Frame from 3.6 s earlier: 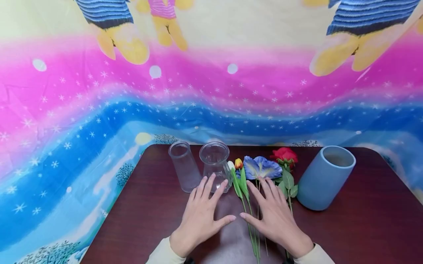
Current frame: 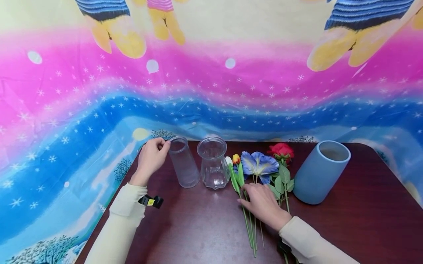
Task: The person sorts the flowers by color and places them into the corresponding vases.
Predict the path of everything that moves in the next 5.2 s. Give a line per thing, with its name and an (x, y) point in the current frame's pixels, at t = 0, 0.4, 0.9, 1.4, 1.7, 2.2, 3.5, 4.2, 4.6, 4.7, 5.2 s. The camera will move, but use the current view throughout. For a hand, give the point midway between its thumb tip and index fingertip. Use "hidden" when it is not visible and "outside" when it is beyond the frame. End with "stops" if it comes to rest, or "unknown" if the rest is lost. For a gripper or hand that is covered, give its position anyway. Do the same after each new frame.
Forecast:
white tulip: (239, 193) (239, 193) (239, 193) (240, 192) (242, 188) (244, 180) (252, 166) (259, 156) (261, 154) (261, 154) (259, 145)
right hand: (242, 198) (244, 203) (246, 204) (250, 201) (252, 197) (252, 189) (249, 177) (251, 165) (252, 161) (252, 160) (247, 152)

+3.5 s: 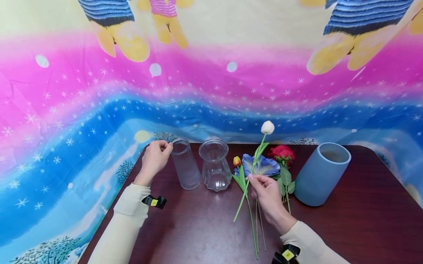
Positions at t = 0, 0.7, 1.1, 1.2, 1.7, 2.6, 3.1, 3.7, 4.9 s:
white tulip: (253, 167) (260, 158) (262, 155) (262, 155) (260, 147) (249, 134) (240, 126) (228, 119) (200, 125)
right hand: (250, 178) (252, 167) (253, 162) (253, 161) (248, 153) (234, 140) (225, 131) (212, 126) (191, 133)

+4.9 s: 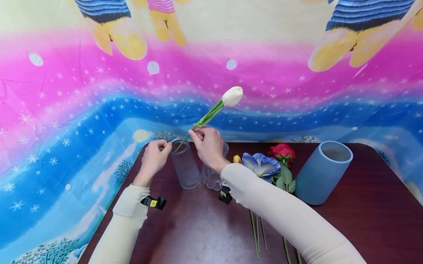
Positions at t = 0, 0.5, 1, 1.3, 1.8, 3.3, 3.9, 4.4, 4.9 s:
white tulip: (199, 125) (192, 128) (185, 131) (182, 134) (182, 134) (183, 149) stops
right hand: (191, 132) (185, 136) (182, 144) (181, 148) (182, 149) (184, 145) (190, 150) (204, 154) (218, 159)

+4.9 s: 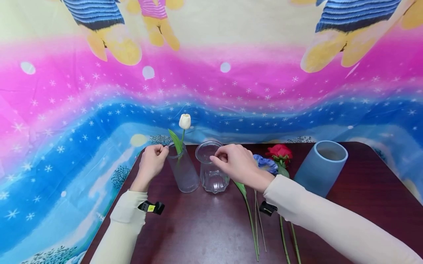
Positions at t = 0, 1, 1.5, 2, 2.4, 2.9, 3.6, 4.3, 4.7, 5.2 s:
yellow-orange tulip: (245, 197) (245, 197) (245, 197) (245, 197) (245, 197) (246, 198) (246, 198) (245, 188) (243, 186) (243, 183)
right hand: (214, 161) (235, 171) (242, 184) (246, 197) (249, 205) (249, 208) (253, 203) (252, 193) (250, 190) (249, 189)

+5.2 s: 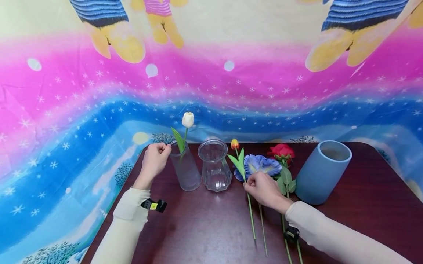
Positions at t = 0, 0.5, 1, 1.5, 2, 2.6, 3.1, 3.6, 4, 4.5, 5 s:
yellow-orange tulip: (245, 182) (246, 176) (248, 169) (248, 163) (249, 158) (248, 150) (251, 145) (250, 142) (248, 137) (240, 131) (231, 125)
right hand: (251, 188) (249, 184) (248, 178) (249, 170) (249, 164) (245, 159) (245, 154) (243, 148) (239, 145) (232, 139) (221, 133)

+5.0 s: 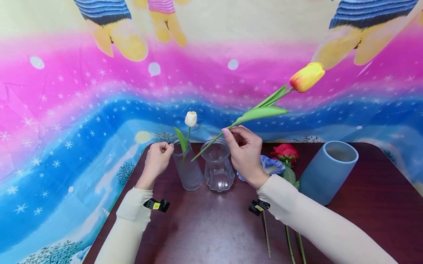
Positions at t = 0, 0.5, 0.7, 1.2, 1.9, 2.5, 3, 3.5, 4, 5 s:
yellow-orange tulip: (235, 125) (224, 120) (219, 118) (207, 121) (196, 126) (187, 137) (184, 141) (182, 143) (181, 145) (185, 150)
right hand: (225, 133) (215, 127) (210, 125) (202, 126) (192, 132) (186, 143) (184, 149) (183, 151) (182, 151) (188, 158)

